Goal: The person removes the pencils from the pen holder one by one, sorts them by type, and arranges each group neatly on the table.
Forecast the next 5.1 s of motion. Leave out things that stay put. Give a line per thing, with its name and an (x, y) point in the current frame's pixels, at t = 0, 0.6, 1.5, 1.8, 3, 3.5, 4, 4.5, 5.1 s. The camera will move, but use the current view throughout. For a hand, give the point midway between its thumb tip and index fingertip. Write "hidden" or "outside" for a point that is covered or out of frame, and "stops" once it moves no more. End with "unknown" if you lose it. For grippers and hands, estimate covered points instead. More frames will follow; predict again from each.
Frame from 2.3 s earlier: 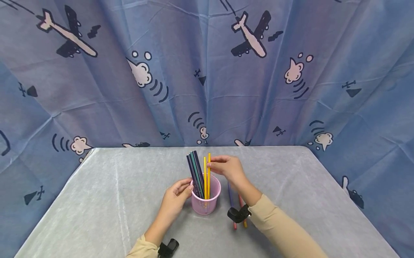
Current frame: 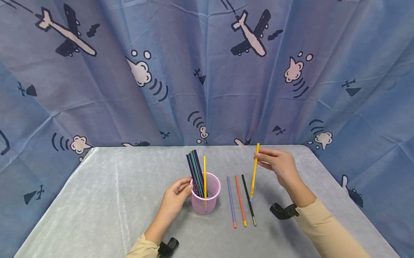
yellow pencil with blue eraser: (255, 172) (259, 181) (259, 196) stops
right hand: (263, 151) (264, 161) (261, 176) (260, 178) (259, 183) (258, 171) (239, 167) (225, 165) (214, 163)

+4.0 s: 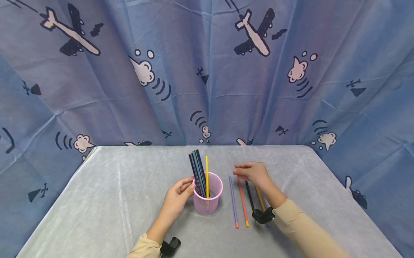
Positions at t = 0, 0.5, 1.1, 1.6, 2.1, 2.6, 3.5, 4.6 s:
yellow pencil with blue eraser: (208, 181) (208, 181) (208, 181) (208, 181) (211, 176) (222, 162) (264, 177) (271, 197)
right hand: (241, 168) (228, 165) (216, 163) (213, 160) (219, 153) (233, 140) (270, 153) (272, 175)

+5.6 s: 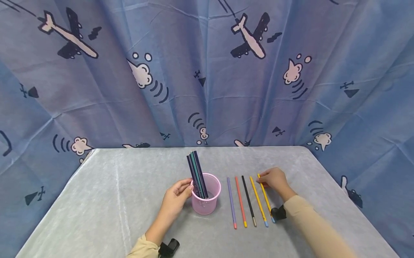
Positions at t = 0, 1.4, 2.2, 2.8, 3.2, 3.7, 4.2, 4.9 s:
dark blue pencil with white eraser: (194, 180) (194, 180) (194, 180) (194, 180) (194, 180) (194, 180) (194, 177) (187, 163)
left hand: (200, 182) (200, 183) (201, 182) (197, 176) (198, 169) (200, 168) (198, 164) (190, 151)
right hand: (265, 179) (226, 179) (225, 183) stops

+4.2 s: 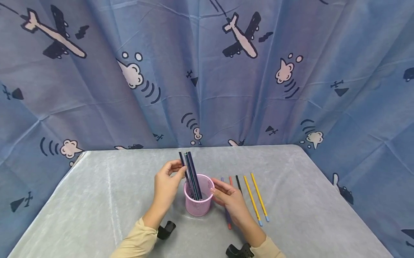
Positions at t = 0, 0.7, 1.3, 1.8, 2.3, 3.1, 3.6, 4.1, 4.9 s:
dark blue pencil with white eraser: (188, 178) (180, 164) (169, 165) (169, 178) (170, 190) (168, 200) (167, 201) (167, 202) (166, 206)
left hand: (191, 164) (183, 152) (173, 150) (175, 158) (178, 170) (179, 182) (178, 185) (178, 186) (181, 176)

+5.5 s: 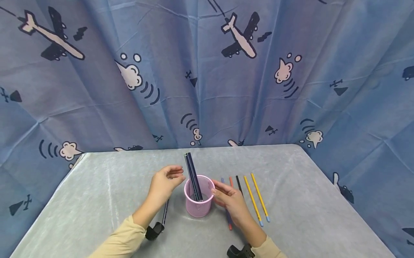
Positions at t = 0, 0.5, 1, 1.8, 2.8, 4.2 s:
dark blue pencil with white eraser: (191, 180) (191, 180) (191, 180) (190, 180) (184, 171) (164, 185)
left hand: (191, 172) (196, 170) (197, 168) (194, 166) (187, 157) (171, 163)

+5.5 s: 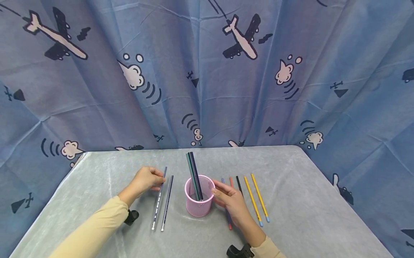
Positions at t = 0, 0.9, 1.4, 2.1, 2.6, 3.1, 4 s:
left hand: (173, 178) (172, 184) (172, 185) (171, 184) (176, 174) (185, 170) (194, 169)

